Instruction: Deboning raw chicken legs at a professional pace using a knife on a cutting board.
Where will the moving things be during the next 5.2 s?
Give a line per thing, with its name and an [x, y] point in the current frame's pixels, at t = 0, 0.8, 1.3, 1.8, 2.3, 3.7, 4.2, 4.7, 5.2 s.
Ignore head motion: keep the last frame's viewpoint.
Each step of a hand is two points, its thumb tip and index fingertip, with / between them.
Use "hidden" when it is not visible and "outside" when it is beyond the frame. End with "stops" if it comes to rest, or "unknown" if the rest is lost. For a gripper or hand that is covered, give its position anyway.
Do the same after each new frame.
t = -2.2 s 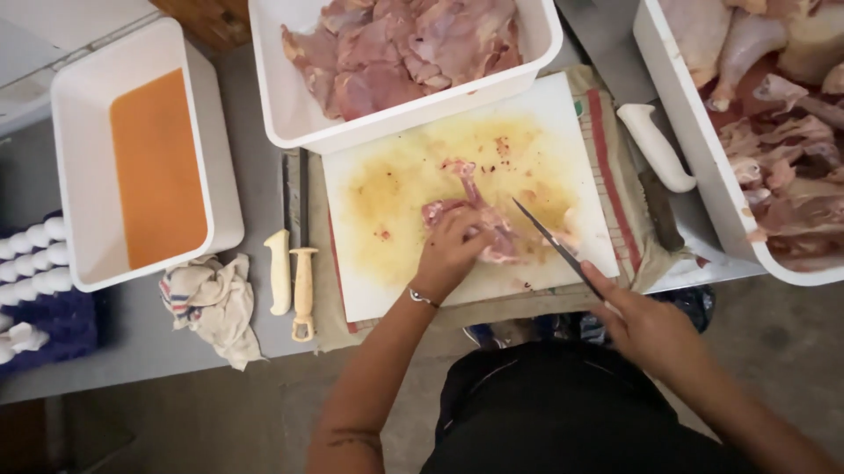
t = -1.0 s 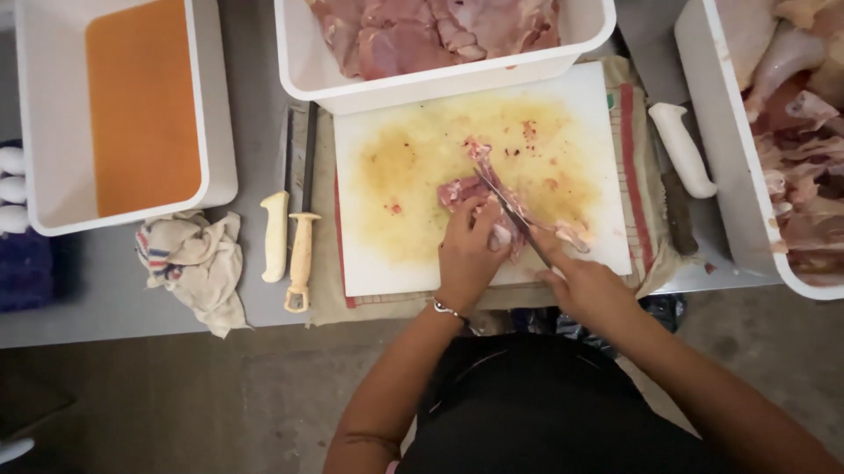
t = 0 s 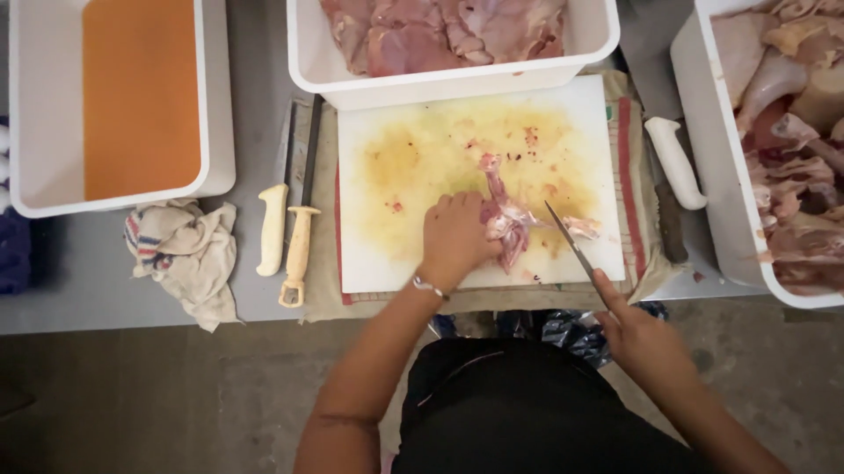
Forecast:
white-handled boning knife: [585, 266] [529, 228] [592, 260] [587, 251] [550, 232] [507, 199] [517, 194] [600, 249] [685, 302]
chicken leg meat: [493, 224] [500, 228] [503, 212] [504, 205] [492, 211] [495, 218] [498, 210] [486, 212] [448, 217]
chicken leg bones: [517, 211] [525, 207] [518, 199] [520, 193] [518, 193] [524, 189] [531, 180] [531, 180] [545, 190]
left hand: [502, 244]/[484, 211] [503, 234]/[483, 214] [538, 218]/[482, 178] [509, 228]/[484, 187] [521, 225]/[480, 202] [506, 230]/[487, 201] [508, 223]/[490, 198] [482, 228]/[474, 208] [544, 203]/[544, 194]
right hand: [599, 319]/[596, 271] [551, 276]/[535, 233] [603, 310]/[598, 263] [596, 298]/[592, 251] [584, 279]/[558, 231] [536, 235]/[510, 197] [573, 236]/[523, 199] [632, 299]/[614, 249] [677, 359]/[700, 318]

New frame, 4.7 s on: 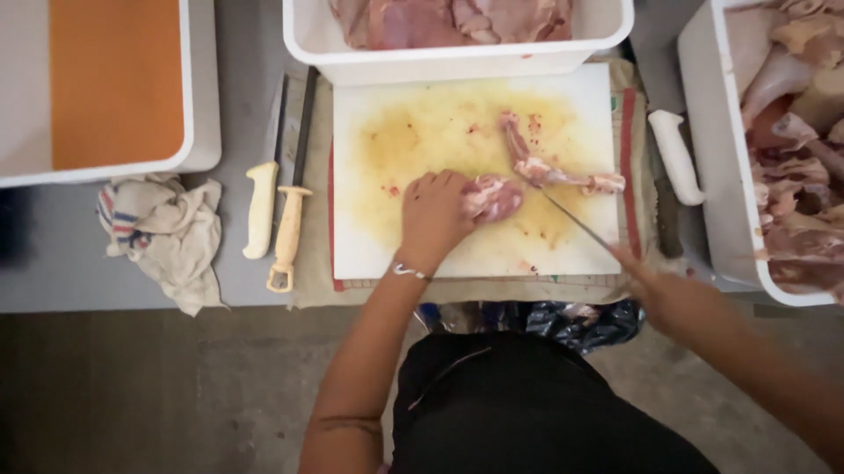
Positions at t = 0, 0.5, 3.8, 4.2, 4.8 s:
white-handled boning knife: [600, 241] [680, 296] hidden [590, 272] [536, 226]
chicken leg meat: [488, 199] [449, 203] [538, 178] [541, 192] [550, 182]
left hand: [483, 215]/[475, 195] [548, 192]/[547, 183] [531, 181]/[542, 162] [518, 192]/[517, 175] [514, 179]/[509, 171]
right hand: [629, 292]/[613, 241] [669, 352]/[693, 312] unknown

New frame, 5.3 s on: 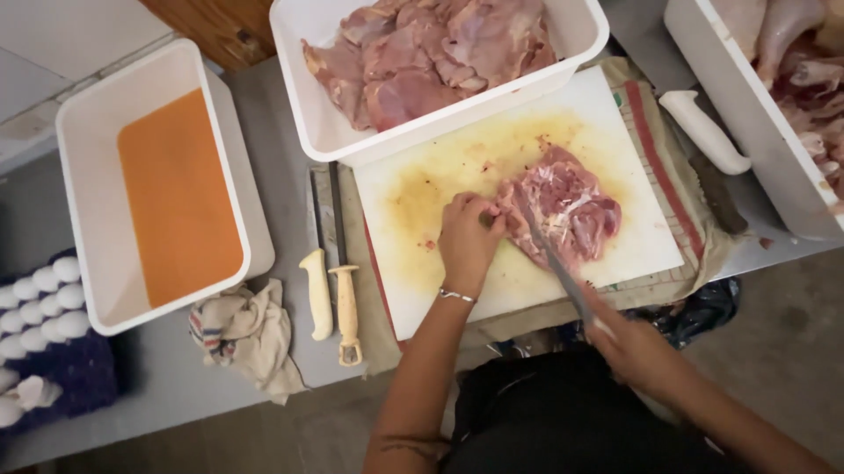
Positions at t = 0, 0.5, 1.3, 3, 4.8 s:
white-handled boning knife: [575, 292] [599, 304] [549, 288] [721, 212] outside
chicken leg meat: [559, 208] [555, 207] [555, 211] [373, 70] [368, 78]
left hand: [503, 219]/[495, 216] [506, 240]/[518, 231] [508, 244]/[506, 236] [362, 90]/[351, 70] outside
right hand: [592, 329]/[580, 282] [609, 339]/[605, 287] [554, 316]/[551, 277] [726, 227]/[723, 184] outside

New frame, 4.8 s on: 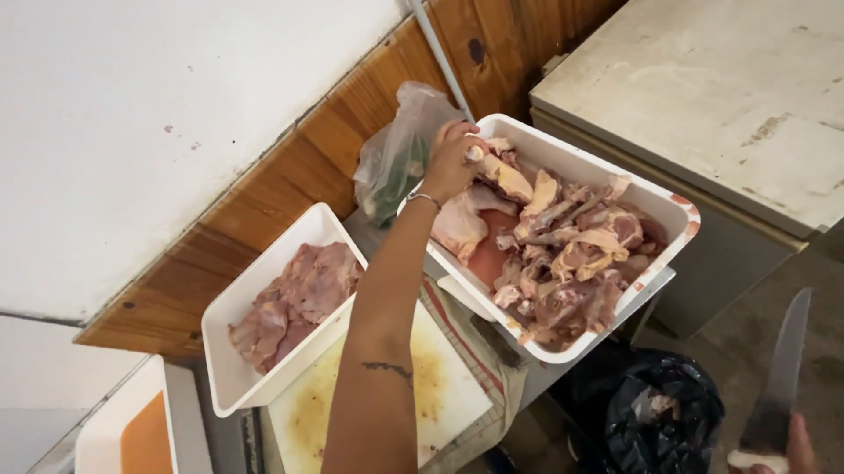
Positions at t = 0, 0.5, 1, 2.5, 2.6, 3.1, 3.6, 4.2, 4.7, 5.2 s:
white-handled boning knife: [774, 402] [764, 388] hidden [418, 425] [424, 424] [424, 421] [403, 419] [412, 420] [419, 422] [440, 441]
whole raw chicken leg: [504, 174] [477, 159] [415, 203] [366, 379] [362, 383] [366, 379] stops
left hand: [481, 164]/[485, 153] [450, 122]/[451, 113] [394, 185]/[394, 175] [362, 427]/[357, 429] [360, 428]/[353, 428] [369, 430]/[359, 429] [374, 435]/[365, 426] [379, 432]/[368, 427] [373, 431]/[364, 428] [368, 430]/[359, 431]
right hand: [758, 456]/[799, 420] [759, 452]/[788, 405] unknown

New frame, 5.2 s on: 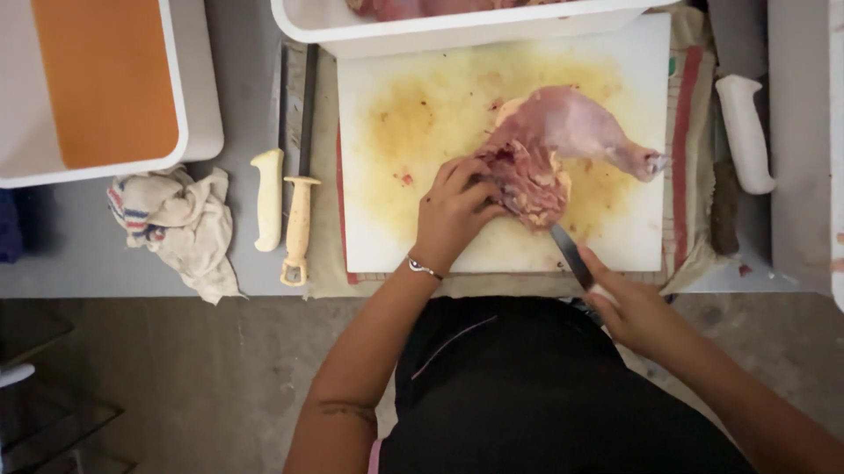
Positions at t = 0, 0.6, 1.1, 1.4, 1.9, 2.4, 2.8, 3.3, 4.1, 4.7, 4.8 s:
white-handled boning knife: [578, 263] [656, 226] [633, 217] [626, 224] [633, 213] [675, 265] [601, 213] [577, 172] [595, 189] [685, 289] [692, 310]
whole raw chicken leg: [554, 138] [626, 170] [592, 153] [576, 151] [565, 163] [523, 203] [532, 198] [492, 180] [484, 171] [545, 192] [545, 192]
chicken backbone piece: hidden hidden hidden hidden hidden hidden hidden [529, 128] [548, 134] [547, 154] [558, 134]
left hand: [511, 204]/[497, 197] [579, 215]/[550, 161] [548, 191]/[489, 137] [514, 175]/[488, 157] [506, 186]/[503, 167] [504, 148]/[501, 140] [518, 143]/[516, 161] [509, 212]/[515, 179] [487, 212]/[492, 181] [559, 170]/[574, 147] [579, 158]/[584, 144]
right hand: [588, 298]/[578, 244] [665, 282]/[666, 220] [634, 265]/[638, 211] [631, 262]/[632, 209] [633, 254]/[634, 205] [694, 316]/[689, 251] [627, 265]/[609, 213] [584, 194]/[606, 197] [608, 219]/[628, 221] [688, 337]/[694, 328] [692, 350]/[695, 338]

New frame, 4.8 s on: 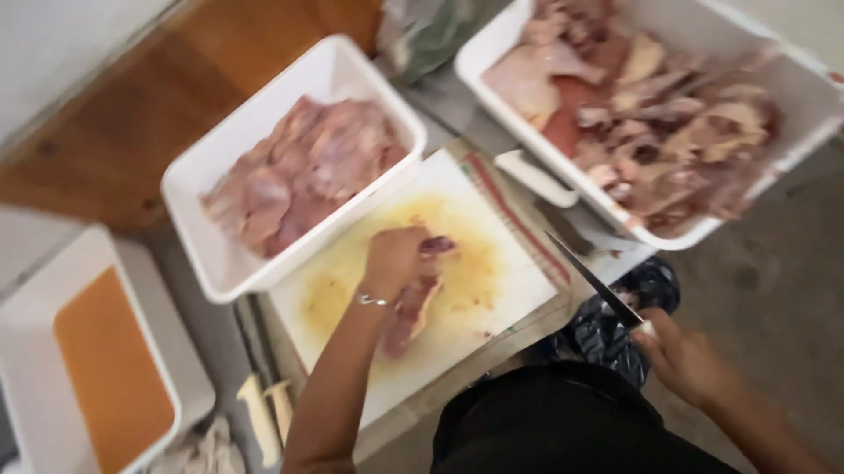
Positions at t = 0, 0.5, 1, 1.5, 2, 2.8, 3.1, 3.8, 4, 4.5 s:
white-handled boning knife: [617, 304] [622, 308] [526, 265] [497, 333] [470, 250] [495, 278] [516, 307] [528, 346] [506, 368] [517, 352]
whole raw chicken leg: [411, 309] [411, 309] [372, 305] [333, 306] [337, 313] stops
chicken backbone piece: [433, 246] [649, 147] [649, 147] hidden hidden hidden hidden hidden hidden hidden
left hand: [439, 258]/[437, 248] [521, 197]/[551, 162] [396, 310]/[398, 287] [352, 321]/[352, 298] [358, 343]/[350, 328] [409, 310]/[407, 290] [393, 325]/[392, 306] [443, 346]/[427, 324] [426, 345]/[415, 333] [409, 341]/[401, 318]
right hand: [639, 336]/[641, 325] [634, 341]/[631, 314] [560, 300]/[541, 266] [538, 361]/[501, 326] [510, 262]/[488, 247] [529, 306]/[513, 278] [575, 315]/[521, 307] [563, 362]/[541, 337] [536, 380]/[516, 355] [545, 363]/[525, 339]

